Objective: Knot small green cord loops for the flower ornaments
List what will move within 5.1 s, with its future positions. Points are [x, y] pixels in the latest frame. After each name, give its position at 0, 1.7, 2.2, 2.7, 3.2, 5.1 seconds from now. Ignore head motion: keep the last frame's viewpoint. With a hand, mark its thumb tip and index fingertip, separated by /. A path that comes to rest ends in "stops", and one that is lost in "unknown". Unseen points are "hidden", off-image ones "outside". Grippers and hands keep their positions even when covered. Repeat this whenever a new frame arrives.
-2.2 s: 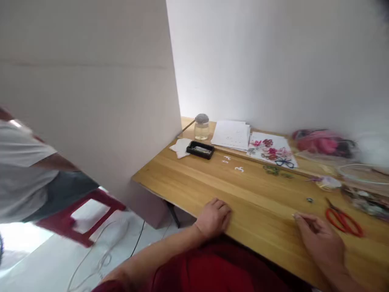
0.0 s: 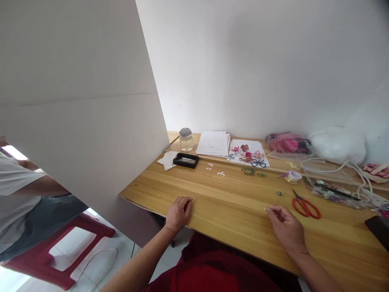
left hand: [189, 202]/[192, 201] [191, 197]/[195, 201] [209, 206]/[213, 205] [211, 201]/[214, 208] [226, 205]/[229, 207] [225, 199]/[225, 209]

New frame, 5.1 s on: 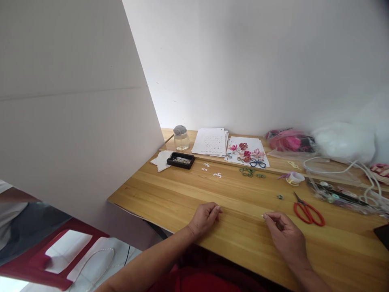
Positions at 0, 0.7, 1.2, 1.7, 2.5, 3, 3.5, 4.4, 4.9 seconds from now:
small green cord loop: [264, 217] [262, 207] [250, 174] [237, 171] [235, 176] [232, 179] stops
left hand: [220, 205]/[221, 214] [228, 192]/[229, 205] [232, 156]/[236, 165] [231, 167]/[234, 168] [225, 171]/[228, 171] [231, 178]/[230, 180] [230, 175]/[229, 178] [228, 178]/[227, 179] [228, 178]/[228, 178]
right hand: [265, 213]/[266, 217] [261, 204]/[263, 206] [249, 170]/[252, 172] [237, 169]/[238, 169] [234, 175]/[235, 174] [231, 176]/[233, 177] stops

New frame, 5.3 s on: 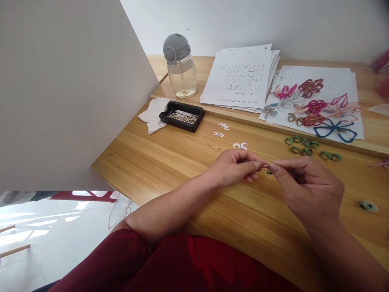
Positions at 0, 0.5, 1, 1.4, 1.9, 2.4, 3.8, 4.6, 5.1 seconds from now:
small green cord loop: [269, 170] [268, 170] [268, 170] [268, 172] [272, 176] [268, 160] [272, 171] [271, 172] [275, 176]
left hand: [266, 164]/[264, 168] [272, 167]/[264, 168] [278, 171]/[264, 168] [279, 169]/[262, 168] [282, 177]/[265, 174] [273, 157]/[261, 160] [278, 169]/[264, 170] [284, 174]/[264, 170] [283, 176]/[265, 172]
right hand: [269, 163]/[273, 165] [268, 164]/[272, 166] [269, 163]/[272, 166] [267, 164]/[272, 166] [267, 165]/[273, 165] [260, 166]/[262, 170] [273, 162]/[275, 164] stops

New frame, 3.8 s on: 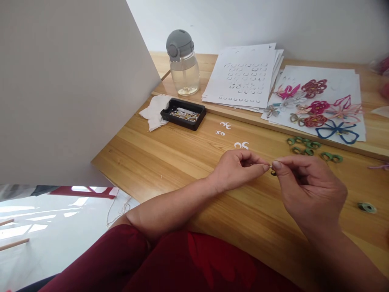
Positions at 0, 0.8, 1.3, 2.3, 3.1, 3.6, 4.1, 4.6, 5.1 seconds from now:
small green cord loop: [273, 171] [272, 172] [276, 176] [265, 158] [298, 189] [329, 253] [315, 245] hidden [335, 291]
left hand: [279, 170]/[265, 170] [286, 174]/[265, 170] [284, 176]/[266, 172] [274, 154]/[256, 156] [320, 197]/[283, 183] outside/[297, 231] unknown
right hand: [274, 162]/[276, 164] [273, 164]/[274, 164] [272, 163]/[276, 165] [266, 171]/[266, 171] [289, 181]/[286, 178] [307, 209]/[315, 190] [306, 265]/[306, 257] [358, 270]/[365, 274] outside/[287, 272]

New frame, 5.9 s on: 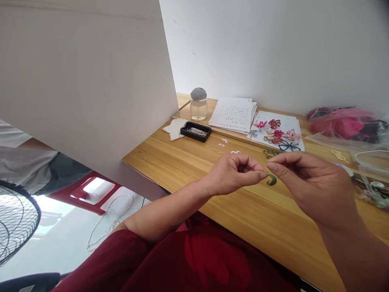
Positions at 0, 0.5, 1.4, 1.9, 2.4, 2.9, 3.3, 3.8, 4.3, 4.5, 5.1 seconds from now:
small green cord loop: [272, 179] [261, 167] [264, 167] [270, 175] [270, 181] [260, 165] [265, 179] [270, 179] [270, 179] [270, 179] [275, 178]
left hand: [282, 184]/[261, 176] [271, 168]/[252, 165] [272, 170]/[254, 166] [278, 180]/[260, 172] [268, 178]/[261, 179] [257, 163]/[251, 166] [273, 181]/[259, 178] [275, 180]/[267, 175] [279, 183]/[264, 175] [280, 173]/[266, 175] [270, 153]/[259, 161]
right hand: [266, 161]/[269, 163] [251, 184]/[255, 189] [250, 182]/[253, 188] [263, 164]/[265, 167] [270, 165]/[271, 168] [249, 179]/[253, 186] [264, 169]/[264, 170] [267, 166]/[268, 169] [268, 166]/[269, 168] [268, 167]/[269, 170] [273, 165]/[273, 168]

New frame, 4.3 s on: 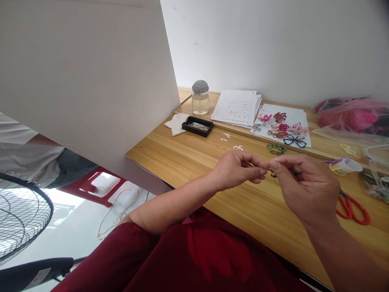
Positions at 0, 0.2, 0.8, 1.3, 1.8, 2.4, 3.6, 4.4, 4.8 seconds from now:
small green cord loop: [273, 174] [273, 174] [279, 172] [281, 170] [277, 170] [278, 168] [274, 162] [274, 167] [266, 163]
left hand: [282, 178]/[267, 170] [284, 168]/[269, 170] [274, 147]/[262, 156] [280, 150]/[272, 155] [272, 151]/[271, 161] [273, 164]/[272, 164] [282, 159]/[265, 161] [283, 168]/[266, 165] [266, 162]/[260, 162]
right hand: [271, 160]/[272, 163] [272, 161]/[273, 164] [277, 160]/[277, 163] [279, 157]/[278, 160] [276, 158]/[276, 160] [277, 155]/[278, 158] [264, 163]/[266, 168] [268, 157]/[270, 161] [268, 170]/[269, 172]

